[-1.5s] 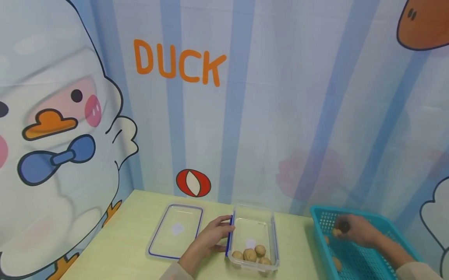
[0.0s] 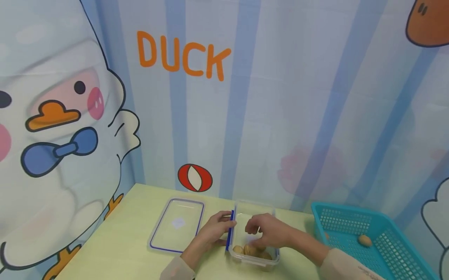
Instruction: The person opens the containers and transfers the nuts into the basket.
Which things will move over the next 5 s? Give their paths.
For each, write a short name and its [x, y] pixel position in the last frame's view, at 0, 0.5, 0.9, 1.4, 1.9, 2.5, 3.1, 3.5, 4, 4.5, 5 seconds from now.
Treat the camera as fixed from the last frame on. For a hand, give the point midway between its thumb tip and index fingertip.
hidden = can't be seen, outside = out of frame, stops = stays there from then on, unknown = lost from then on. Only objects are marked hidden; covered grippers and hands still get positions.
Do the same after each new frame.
walnut: [250, 250] [250, 249] [250, 249] [249, 249] [249, 247] [265, 226] [300, 211] [318, 211] [334, 215] [337, 226] [347, 237]
right hand: [246, 231] [245, 241] [245, 243] [244, 241] [245, 238] [258, 220] [289, 206] [306, 205] [321, 209] [325, 217] [315, 207]

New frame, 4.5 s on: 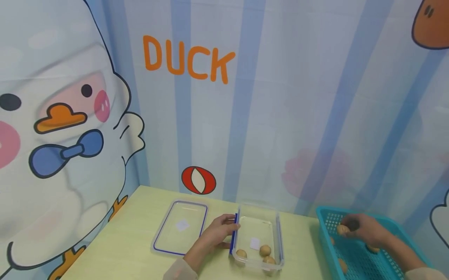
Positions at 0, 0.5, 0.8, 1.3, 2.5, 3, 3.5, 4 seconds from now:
walnut: [343, 230] [355, 243] stops
right hand: [330, 221] [320, 210] [286, 207] [249, 220] [240, 245] [240, 245] [241, 245] [242, 242]

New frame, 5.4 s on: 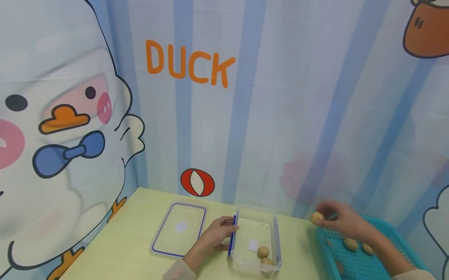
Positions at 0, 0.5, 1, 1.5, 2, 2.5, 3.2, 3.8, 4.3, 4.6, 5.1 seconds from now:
walnut: [317, 219] [336, 223] [339, 228] [342, 244] stops
right hand: [307, 212] [324, 216] [328, 220] [327, 217] [301, 209] [266, 213] [253, 231] [256, 239] stops

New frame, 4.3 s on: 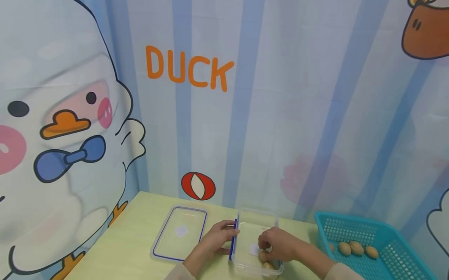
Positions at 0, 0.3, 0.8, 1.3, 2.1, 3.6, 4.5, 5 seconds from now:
walnut: [264, 256] [264, 255] [264, 254] [270, 238] [307, 221] [338, 231] [335, 239] [333, 244]
right hand: [258, 245] [259, 246] [259, 245] [264, 230] [296, 216] [324, 222] [278, 217] [257, 230]

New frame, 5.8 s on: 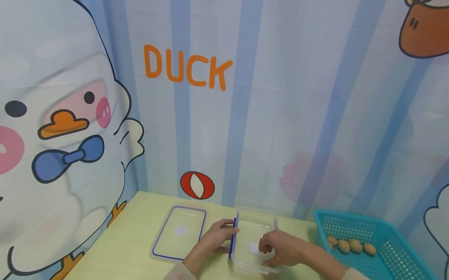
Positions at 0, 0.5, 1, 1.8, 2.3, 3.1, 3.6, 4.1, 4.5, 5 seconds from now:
walnut: [268, 268] [268, 268] [268, 264] [265, 255] [272, 233] [317, 220] [336, 222] [339, 229] [340, 232] [343, 233]
right hand: [259, 249] [260, 252] [262, 253] [259, 247] [264, 226] [305, 213] [324, 215] [328, 221] stops

